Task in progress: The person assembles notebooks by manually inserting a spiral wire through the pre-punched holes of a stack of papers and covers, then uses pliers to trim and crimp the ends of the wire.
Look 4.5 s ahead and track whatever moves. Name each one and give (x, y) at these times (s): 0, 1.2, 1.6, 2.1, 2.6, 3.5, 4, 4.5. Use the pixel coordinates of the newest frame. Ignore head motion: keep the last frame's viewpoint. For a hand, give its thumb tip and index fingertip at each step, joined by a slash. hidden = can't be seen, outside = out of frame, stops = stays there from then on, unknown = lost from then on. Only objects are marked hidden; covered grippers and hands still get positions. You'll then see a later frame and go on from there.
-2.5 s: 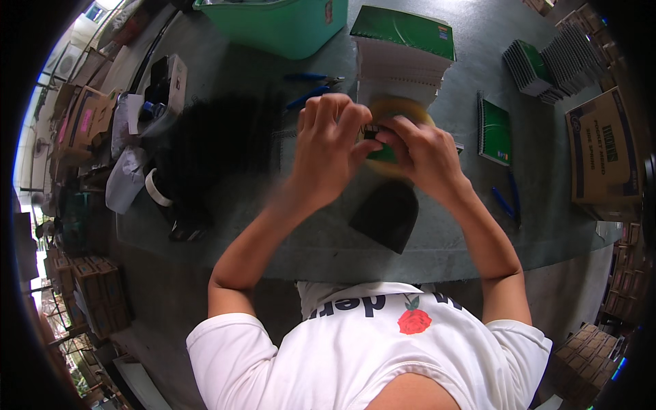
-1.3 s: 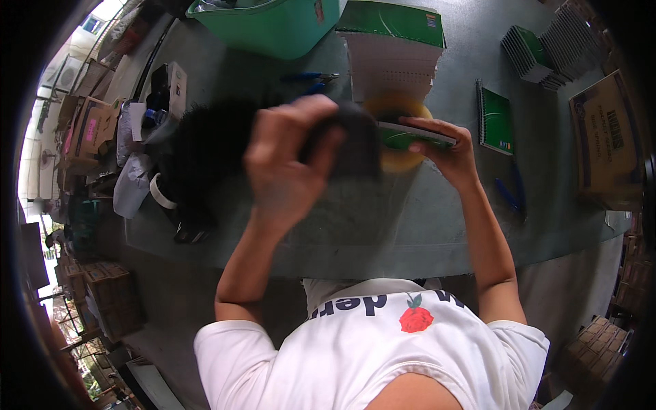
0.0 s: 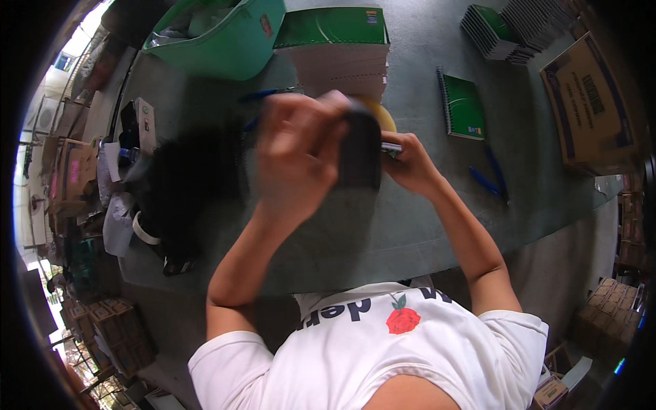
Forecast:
green spiral notebook: (390, 148) (330, 149) (333, 149) (443, 112) (472, 102) (456, 108) stops
black rubber pad: (355, 143) (357, 228) stops
black spiral coil: hidden hidden hidden hidden hidden hidden (192, 185) (228, 207)
blue-handled pliers: (494, 178) (494, 178) (494, 178) (494, 178) (494, 178) (476, 209) stops
left hand: (352, 149)/(360, 130) (396, 160)/(402, 140) (390, 164)/(400, 152) (409, 162)/(409, 144) (370, 172)/(373, 142) (250, 185)/(238, 190) (184, 178)/(181, 173) (208, 166)/(213, 156)
right hand: (369, 157)/(358, 138) (388, 159)/(383, 149) (390, 163)/(386, 150) (463, 135)/(460, 117) (476, 106)/(482, 102) (482, 210)/(493, 206) (306, 49)/(271, 37) (316, 39)/(285, 27)

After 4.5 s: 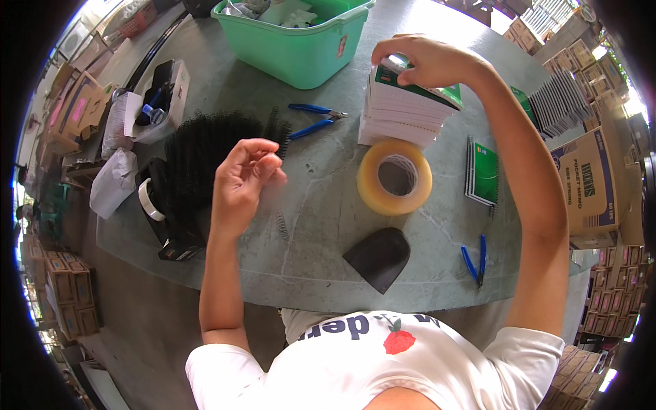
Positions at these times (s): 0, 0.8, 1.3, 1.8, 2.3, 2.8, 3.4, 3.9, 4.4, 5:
black rubber pad: (379, 257) (379, 257) (379, 257) (379, 257) (379, 257) (379, 257) (379, 257) (379, 257) (393, 236) (357, 164)
green notebook with punched pages: (418, 86) (410, 178) (408, 167) (409, 173) (397, 178) (396, 176) (398, 177) (397, 180) (401, 178) (406, 182)
black spiral coil: (277, 205) hidden hidden (370, 161) (342, 167) (335, 165) (343, 172) (345, 166) (325, 160) (390, 171)
left hand: (273, 157)/(275, 149) (401, 77)/(405, 63) (387, 71)/(400, 64) (388, 173)/(382, 157) (366, 180)/(361, 168) (352, 166)/(344, 168) (358, 168)/(349, 166) (360, 178)/(352, 167) (379, 227)/(391, 205) (358, 173)/(379, 156)
right hand: (401, 82)/(378, 59) (410, 179)/(403, 172) (414, 166)/(410, 151) (431, 186)/(422, 166) (405, 189)/(406, 174) (401, 182)/(399, 163) (405, 183)/(402, 167) (405, 188)/(402, 171) (411, 185)/(407, 166) (408, 190)/(406, 172)

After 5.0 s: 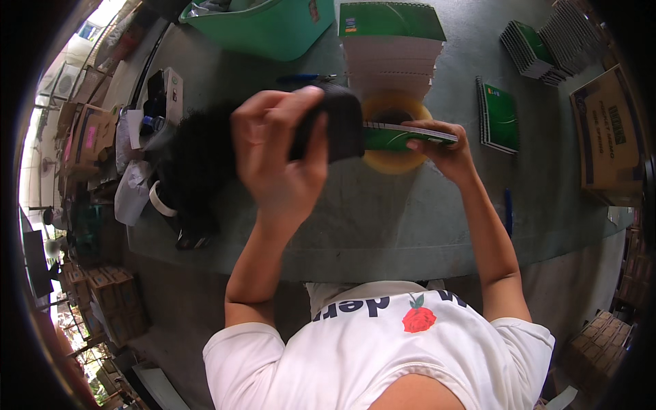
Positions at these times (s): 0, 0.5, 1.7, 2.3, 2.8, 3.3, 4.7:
black rubber pad: (333, 125) (360, 127) (385, 214) stops
green notebook with punched pages: (404, 136) (410, 139) (408, 135) (405, 137) (404, 135) (411, 135) (417, 145)
black spiral coil: (369, 125) (397, 130) (396, 127) (342, 132) (373, 127) (365, 124) (371, 129)
left hand: (337, 134)/(349, 111) (366, 133)/(373, 113) (393, 136)/(393, 123) (395, 139)/(395, 122) (389, 139)/(387, 114) (402, 133)/(403, 117) (400, 141)/(407, 128)
right hand: (408, 145)/(403, 125) (407, 147)/(400, 127) (416, 140)/(413, 120) (411, 137)/(408, 123) (410, 137)/(412, 124) (415, 138)/(418, 125) (415, 146)/(424, 122)

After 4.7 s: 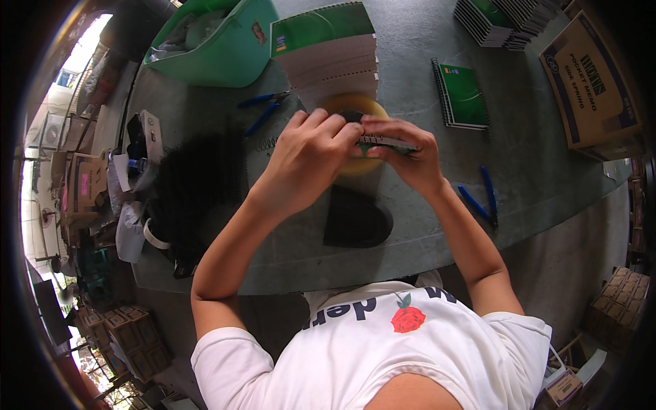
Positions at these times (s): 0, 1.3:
right hand: (369, 146)/(372, 119) (391, 115)/(368, 120)

